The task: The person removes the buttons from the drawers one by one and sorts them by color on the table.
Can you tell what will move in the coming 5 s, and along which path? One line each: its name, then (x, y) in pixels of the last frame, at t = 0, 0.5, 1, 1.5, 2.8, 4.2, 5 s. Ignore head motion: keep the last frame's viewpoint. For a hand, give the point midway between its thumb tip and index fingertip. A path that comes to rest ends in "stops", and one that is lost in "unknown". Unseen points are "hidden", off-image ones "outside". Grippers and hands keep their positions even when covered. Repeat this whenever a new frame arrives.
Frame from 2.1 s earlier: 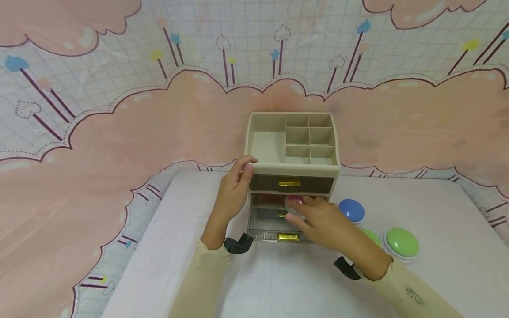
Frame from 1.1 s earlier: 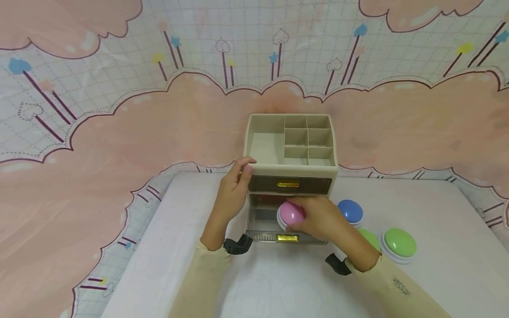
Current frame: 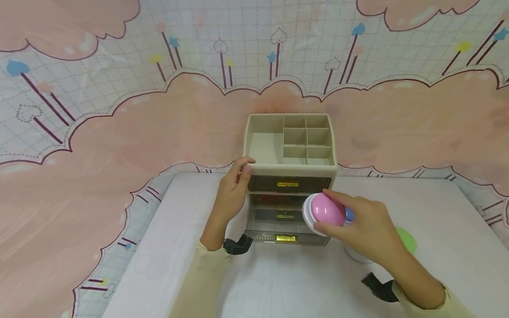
pink round button: (324, 213) (393, 248) (397, 277) (386, 281) stops
translucent drawer with gold handle: (285, 223) (285, 223) (285, 223) (285, 223) (285, 223) (286, 222) (286, 207)
right hand: (315, 210) (378, 246) (378, 276) (366, 283) (364, 263) (295, 231) (294, 206)

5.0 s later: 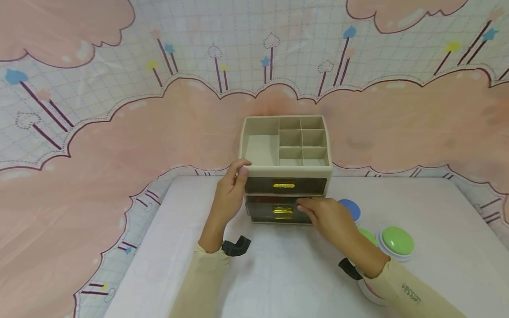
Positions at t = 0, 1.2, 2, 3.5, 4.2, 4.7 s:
right hand: (292, 207) (289, 212) (289, 226) (277, 224) (271, 223) (272, 221)

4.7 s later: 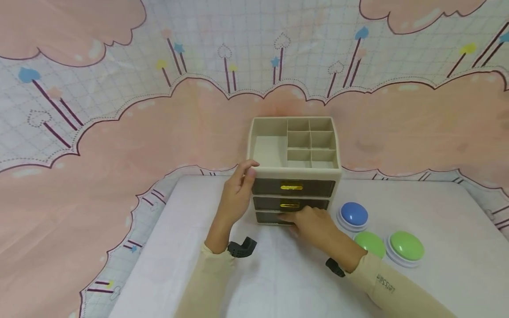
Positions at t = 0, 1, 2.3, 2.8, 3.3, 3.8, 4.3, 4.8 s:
translucent drawer with gold handle: (286, 218) (289, 220) (290, 238) (290, 243) stops
right hand: (278, 223) (286, 224) (284, 255) (290, 251) (287, 229) (290, 235) stops

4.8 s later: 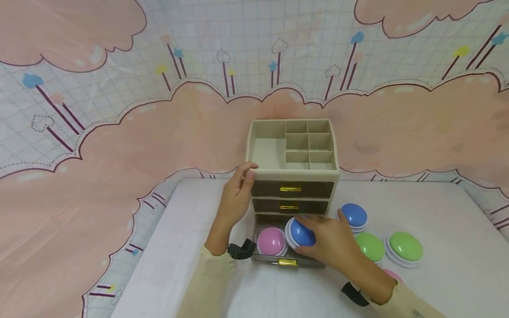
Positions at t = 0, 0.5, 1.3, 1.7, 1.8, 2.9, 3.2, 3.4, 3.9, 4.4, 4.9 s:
blue round button: (301, 233) (344, 218) (393, 208) (385, 214) stops
right hand: (290, 234) (332, 219) (380, 206) (374, 213) (374, 214) (369, 217) (369, 216) (366, 212) (334, 209) (321, 215) (300, 231)

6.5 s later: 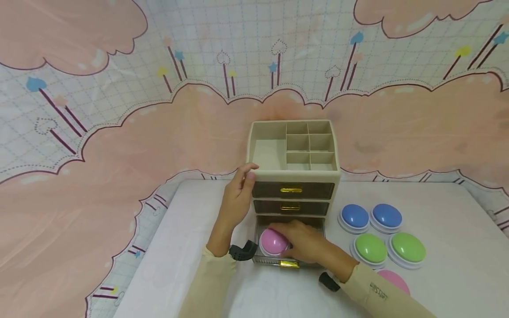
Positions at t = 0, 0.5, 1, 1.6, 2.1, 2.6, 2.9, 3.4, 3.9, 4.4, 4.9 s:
pink round button: (274, 241) (273, 240) (279, 238) (319, 229) (377, 235) (415, 251) (426, 266) (431, 282) (434, 287) stops
right hand: (269, 241) (265, 240) (271, 239) (310, 229) (369, 233) (406, 248) (417, 261) (423, 279) (424, 288) stops

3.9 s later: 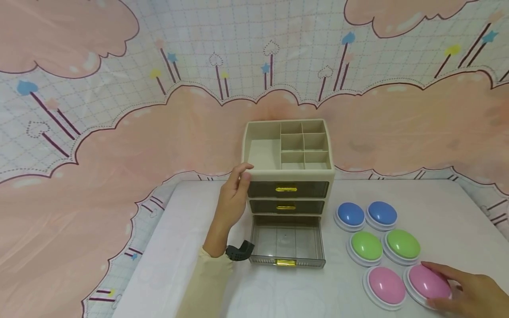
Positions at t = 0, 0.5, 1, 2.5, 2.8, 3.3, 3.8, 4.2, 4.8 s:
translucent drawer with gold handle: (287, 244) (287, 244) (287, 244) (287, 244) (287, 244) (287, 244) (287, 244) (286, 244) (286, 232)
right hand: (419, 285) (418, 286) (417, 285) (403, 253) (354, 249) (309, 248) (286, 261) (283, 258) (284, 236)

